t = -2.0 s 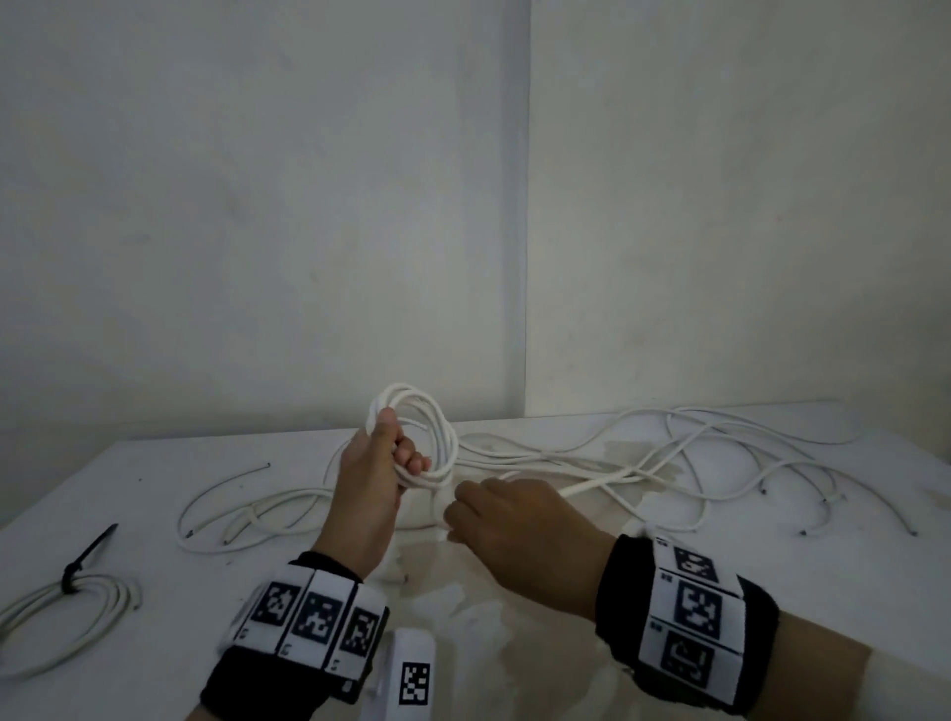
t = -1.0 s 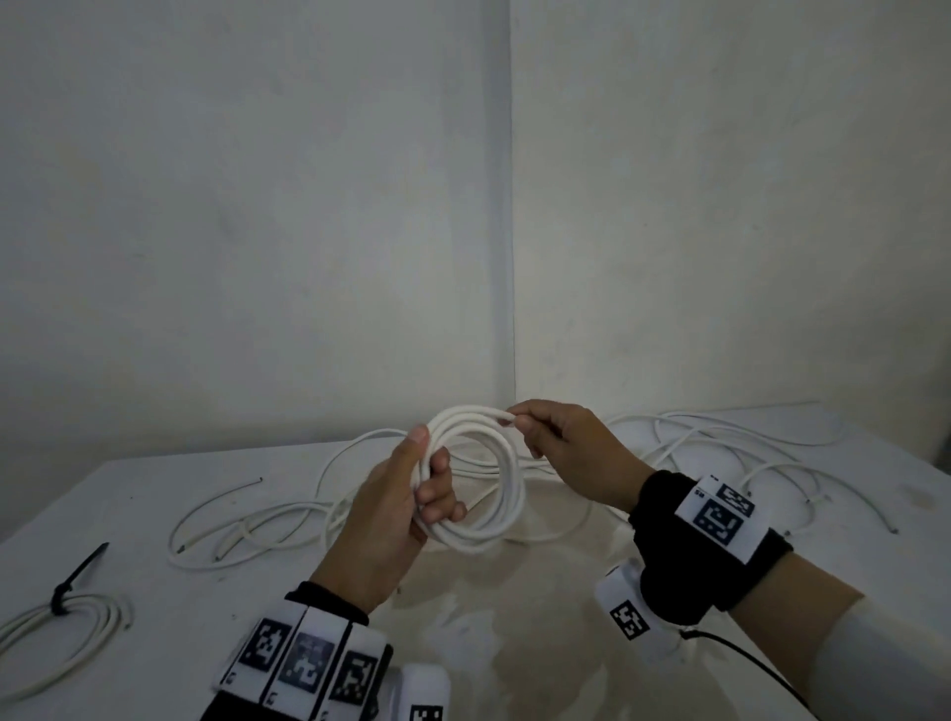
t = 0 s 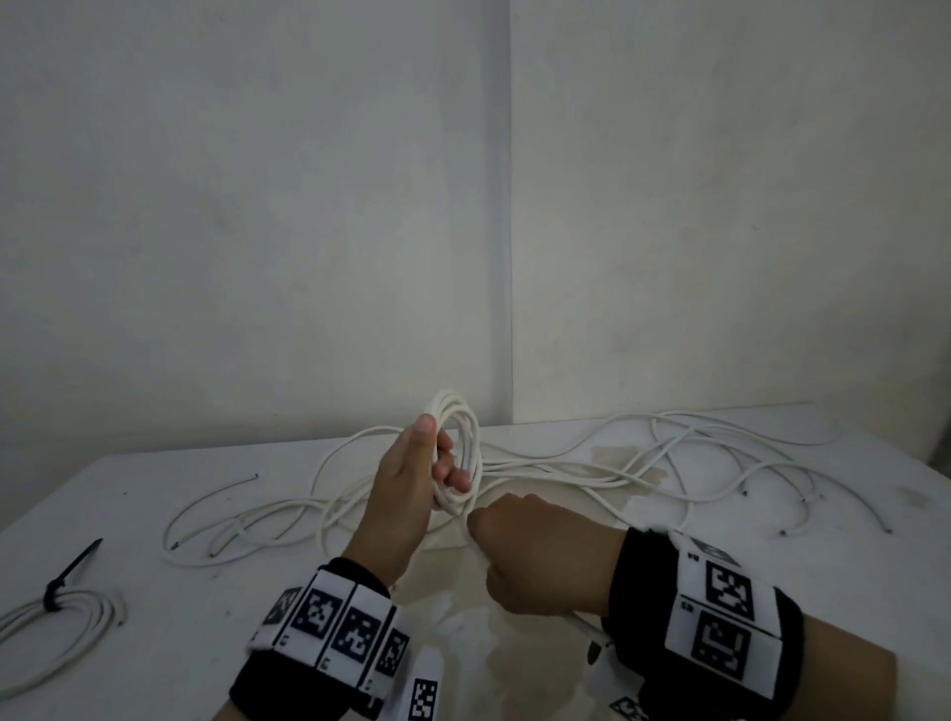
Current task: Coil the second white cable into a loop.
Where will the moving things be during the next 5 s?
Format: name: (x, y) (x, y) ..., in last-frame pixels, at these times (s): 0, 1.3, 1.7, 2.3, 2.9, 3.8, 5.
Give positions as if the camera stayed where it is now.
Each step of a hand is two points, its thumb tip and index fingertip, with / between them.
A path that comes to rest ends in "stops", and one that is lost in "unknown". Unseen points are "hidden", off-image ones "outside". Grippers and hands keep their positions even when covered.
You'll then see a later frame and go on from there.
white cable: (455, 453) (480, 558) (478, 546) (499, 550) (512, 505) (494, 508) (529, 545)
left hand: (423, 412)/(453, 447) (477, 481)/(476, 539) (474, 458)/(465, 518) (528, 509)/(488, 522) (488, 492)/(494, 485) (479, 465)/(494, 461) (548, 505)/(521, 499)
right hand: (494, 556)/(499, 554) (488, 462)/(472, 459) (498, 454)/(482, 464) (531, 416)/(515, 422) (535, 408)/(537, 440) (498, 477)/(490, 463) (528, 506)/(529, 526)

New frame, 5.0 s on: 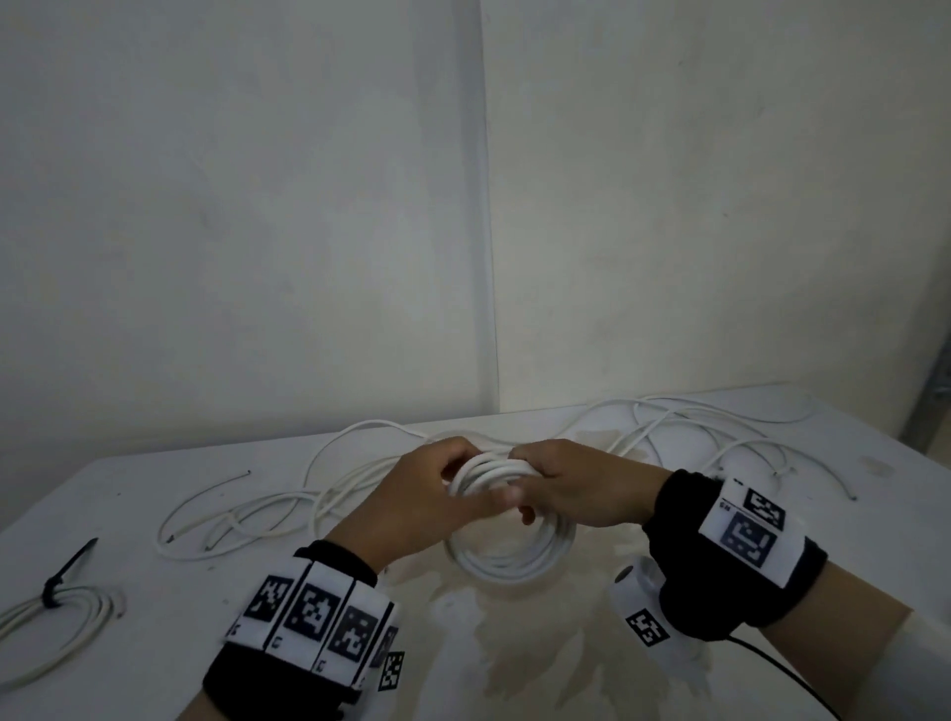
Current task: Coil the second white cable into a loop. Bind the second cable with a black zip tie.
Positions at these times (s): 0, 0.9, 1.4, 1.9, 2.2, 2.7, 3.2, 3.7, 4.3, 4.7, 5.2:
white cable: (510, 519) (680, 548) (693, 566) (713, 558) (748, 562) (698, 544) (619, 524) (621, 527) (605, 529) (595, 540) (593, 516)
black zip tie: hidden hidden hidden hidden outside (862, 570) (622, 508) (607, 480) (609, 537) (611, 549) (579, 477)
left hand: (525, 479)/(501, 477) (700, 497)/(695, 474) (709, 508)/(699, 495) (711, 498)/(702, 488) (743, 504)/(739, 503) (691, 485)/(686, 479) (615, 475)/(613, 468) (613, 480)/(613, 484) (564, 459)/(594, 463) (571, 467)/(590, 501) (556, 449)/(578, 471)
right hand: (509, 483)/(510, 502) (685, 514)/(684, 521) (695, 526)/(710, 539) (868, 560)/(860, 549) outside (801, 517)/(802, 518) (629, 522)/(650, 517) (602, 487)/(628, 489) (591, 494)/(616, 503) (587, 504)/(606, 511) (582, 501)/(588, 526)

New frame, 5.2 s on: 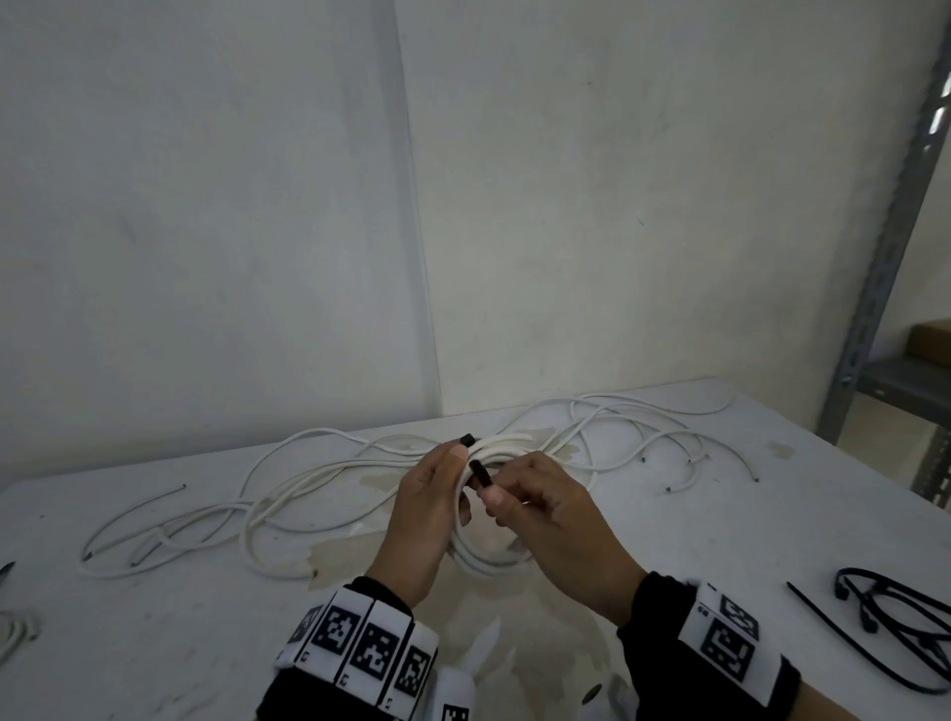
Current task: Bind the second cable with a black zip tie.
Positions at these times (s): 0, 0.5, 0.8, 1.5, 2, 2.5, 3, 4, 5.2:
white cable: (496, 505) (493, 514) (490, 516) (453, 521) (420, 528) (425, 550) (438, 558) (419, 531) (346, 523)
black zip tie: (478, 468) (484, 468) (479, 472) (442, 465) (406, 465) (415, 480) (432, 457) (390, 442) (340, 438)
left hand: (462, 444)/(486, 464) (453, 442)/(483, 451) (449, 442)/(480, 441) (429, 445)/(455, 440) (401, 454)/(425, 448) (410, 462)/(433, 472) (436, 472)/(456, 478) (392, 447)/(419, 458) (341, 492)/(340, 505)
right hand: (477, 490)/(474, 511) (489, 456)/(489, 488) (479, 464)/(487, 498) (437, 453)/(440, 478) (420, 445)/(430, 456) (406, 446)/(404, 457) (431, 407)/(430, 425) (434, 430)/(420, 436) (370, 495)/(369, 510)

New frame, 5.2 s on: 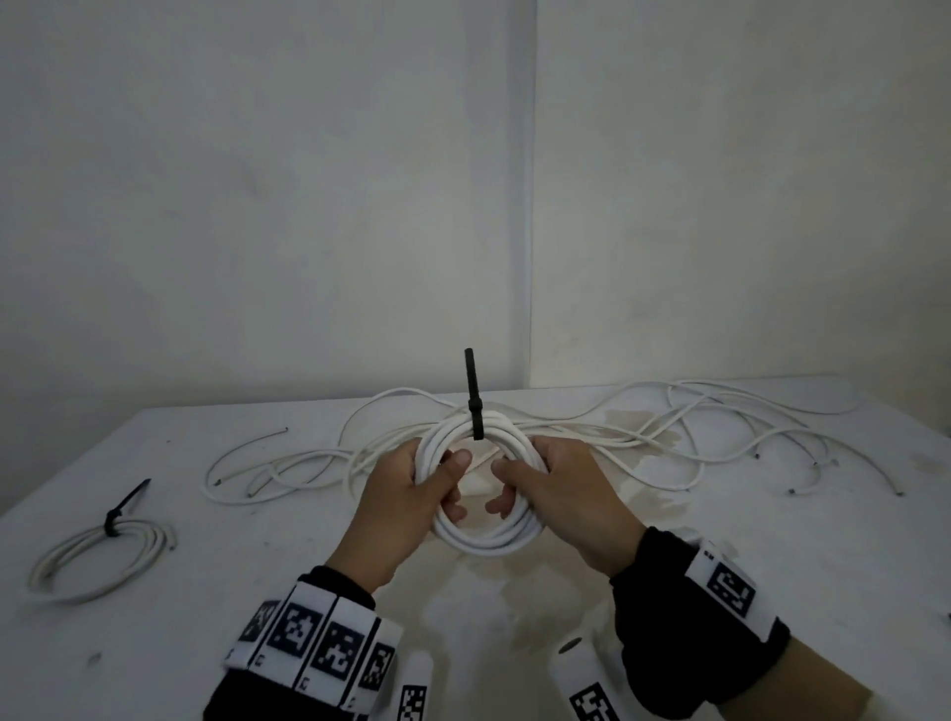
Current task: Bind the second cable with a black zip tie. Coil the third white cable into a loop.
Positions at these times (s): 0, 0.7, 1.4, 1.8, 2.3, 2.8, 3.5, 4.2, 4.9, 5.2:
white cable: (481, 485) (391, 501) (148, 537) (69, 588) stops
black zip tie: (474, 398) (388, 432) (160, 468) (101, 517) stops
white cable: (557, 431) (557, 431) (557, 431) (557, 431) (557, 431) (557, 431) (457, 380) (431, 435) (473, 462) (466, 452)
left hand: (464, 452)/(463, 465) (358, 479)/(360, 448) (112, 522)/(132, 498) (26, 568)/(55, 558) (92, 521)/(82, 492) (343, 469)/(323, 480) (320, 353)/(330, 353) (352, 364)/(379, 352) (447, 392)/(459, 419) (455, 380)/(466, 405)
right hand: (493, 459)/(493, 474) (409, 463)/(409, 465) (340, 473)/(363, 444) (366, 457)/(390, 437) (402, 462)/(420, 445) (465, 445)/(473, 425) (485, 414)/(489, 421) (447, 424)/(447, 429) (460, 384)/(453, 404) (467, 371)/(460, 412)

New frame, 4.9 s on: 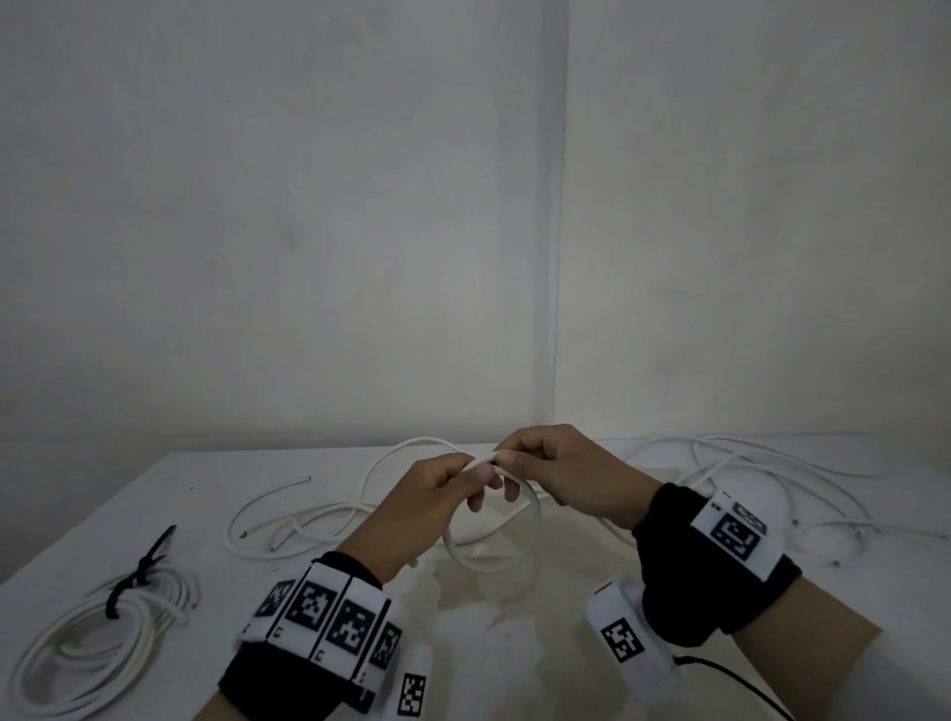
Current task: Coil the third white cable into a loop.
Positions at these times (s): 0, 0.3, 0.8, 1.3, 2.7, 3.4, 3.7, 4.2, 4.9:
white cable: (493, 514) (490, 506) (508, 504) (499, 500) (523, 508) (504, 505) (505, 507) (517, 494) (455, 448)
left hand: (485, 457)/(498, 486) (495, 446)/(503, 469) (484, 446)/(505, 452) (473, 450)/(498, 441) (467, 478)/(483, 478) (473, 477)/(472, 481) (481, 474)/(486, 490) (473, 461)/(491, 489) (411, 431)/(435, 449)
right hand: (499, 449)/(492, 469) (506, 436)/(497, 477) (535, 447)/(527, 476) (528, 443)/(512, 466) (531, 442)/(536, 474) (525, 450)/(526, 477) (534, 453)/(534, 480) (547, 446)/(547, 471) (591, 497)/(602, 506)

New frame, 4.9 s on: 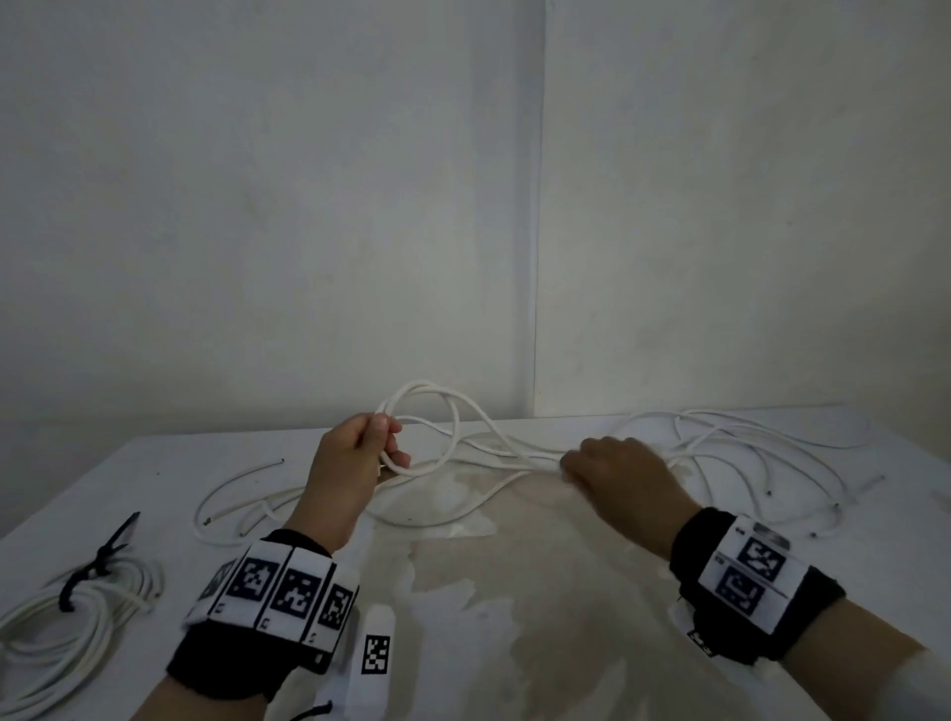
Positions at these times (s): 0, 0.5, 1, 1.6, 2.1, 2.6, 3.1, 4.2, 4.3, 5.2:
white cable: (425, 428) (488, 450) (499, 502) (512, 500) (486, 473) (422, 428) (476, 440) (513, 507) (514, 506) (525, 481)
left hand: (378, 411)/(403, 430) (456, 437)/(475, 467) (469, 448)/(494, 484) (487, 447)/(494, 473) (450, 422)/(468, 458) (377, 394)/(404, 418) (437, 408)/(461, 425) (480, 447)/(496, 480) (479, 444)/(498, 478) (496, 452)/(513, 455)
right hand: (568, 476)/(580, 484) (451, 491)/(458, 498) (481, 460)/(487, 445) (487, 445)/(494, 460) (522, 419)/(523, 442) (570, 465)/(575, 471) (479, 507)/(476, 497) (474, 471)/(510, 449) (478, 470)/(509, 441) (511, 432)/(547, 440)

